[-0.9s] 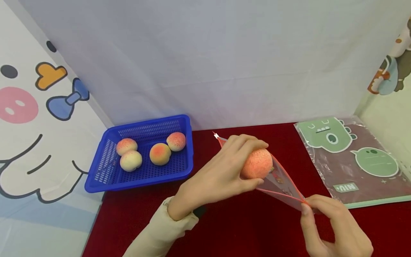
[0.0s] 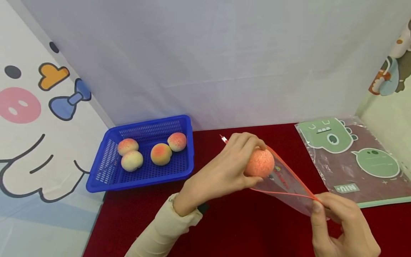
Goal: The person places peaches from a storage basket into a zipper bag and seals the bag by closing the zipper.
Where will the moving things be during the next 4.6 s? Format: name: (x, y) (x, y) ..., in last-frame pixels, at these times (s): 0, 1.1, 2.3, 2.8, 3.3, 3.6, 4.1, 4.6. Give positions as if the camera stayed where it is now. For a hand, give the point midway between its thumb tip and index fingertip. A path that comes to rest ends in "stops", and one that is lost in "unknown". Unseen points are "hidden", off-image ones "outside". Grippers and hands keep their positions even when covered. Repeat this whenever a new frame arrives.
clear cartoon-print zipper bag with red rim: (281, 180) (280, 176) (274, 177) (268, 176) stops
pink-orange peach: (259, 163) (273, 182) (272, 186) stops
left hand: (257, 163) (253, 154) (252, 153) (230, 149) (207, 152) (196, 152) (181, 151) (171, 150)
right hand: (309, 194) (308, 195) (299, 202) (297, 200) (293, 202) stops

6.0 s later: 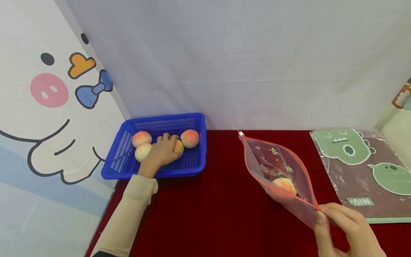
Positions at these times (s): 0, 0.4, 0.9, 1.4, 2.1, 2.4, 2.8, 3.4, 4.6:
clear cartoon-print zipper bag with red rim: (280, 178) (280, 178) (281, 178) (281, 178) (277, 176) (269, 177) (265, 185) (265, 193) (265, 197)
yellow peach with red blush: (175, 148) (175, 148) (175, 147) (174, 147) (179, 140) (186, 141) (193, 150) (210, 168) (223, 193)
left hand: (178, 143) (180, 145) (181, 145) (179, 145) (183, 139) (190, 139) (198, 148) (211, 166) (226, 192)
right hand: (306, 206) (310, 206) (312, 207) (311, 206) (304, 212) (296, 216) (281, 225) (268, 233) (259, 230)

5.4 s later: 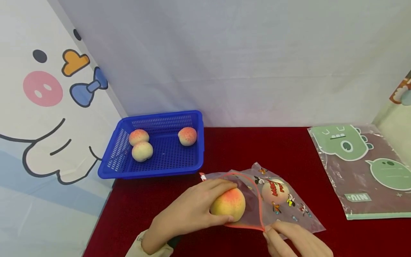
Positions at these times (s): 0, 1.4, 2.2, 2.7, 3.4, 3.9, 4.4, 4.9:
clear cartoon-print zipper bag with red rim: (266, 200) (264, 197) (260, 192) (256, 189) (248, 190) stops
pink-orange peach: (275, 192) (279, 193) (278, 192) (275, 193) (267, 195) stops
yellow peach with red blush: (228, 204) (243, 193) (244, 185) (248, 181) (245, 178) stops
left hand: (231, 198) (210, 180) (213, 160) (216, 146) (206, 152) (193, 148) (176, 142) (160, 139)
right hand: (259, 229) (270, 223) (275, 223) (266, 229) (257, 230) stops

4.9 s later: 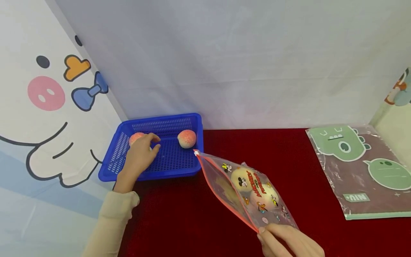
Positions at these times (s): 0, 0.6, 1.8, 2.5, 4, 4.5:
pale cream peach with pink blush: (143, 153) (143, 153) (147, 155) (151, 154) (195, 162) (209, 166)
left hand: (160, 142) (153, 147) (155, 151) (161, 149) (200, 161) (214, 168)

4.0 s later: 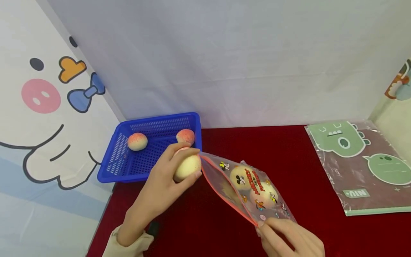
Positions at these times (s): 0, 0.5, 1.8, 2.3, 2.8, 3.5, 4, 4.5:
clear cartoon-print zipper bag with red rim: (245, 188) (246, 188) (248, 188) (250, 195) (249, 193) (248, 190) (248, 190) (248, 187)
pale cream peach with pink blush: (187, 166) (199, 170) (223, 186) (233, 194) (233, 192) (232, 190) (233, 176) (233, 175)
left hand: (198, 161) (212, 168) (228, 186) (223, 182) (204, 173) (196, 172) (200, 154) (202, 150)
right hand: (254, 224) (252, 223) (259, 216) (261, 215) unknown

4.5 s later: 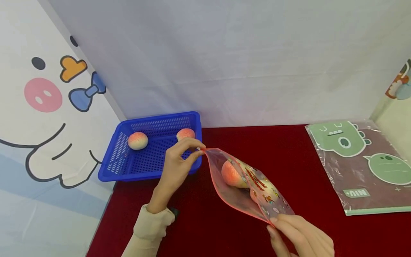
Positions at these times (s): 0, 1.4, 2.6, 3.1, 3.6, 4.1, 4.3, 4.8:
right hand: (265, 221) (268, 212) (269, 162) (238, 144) (210, 146) (205, 148) stops

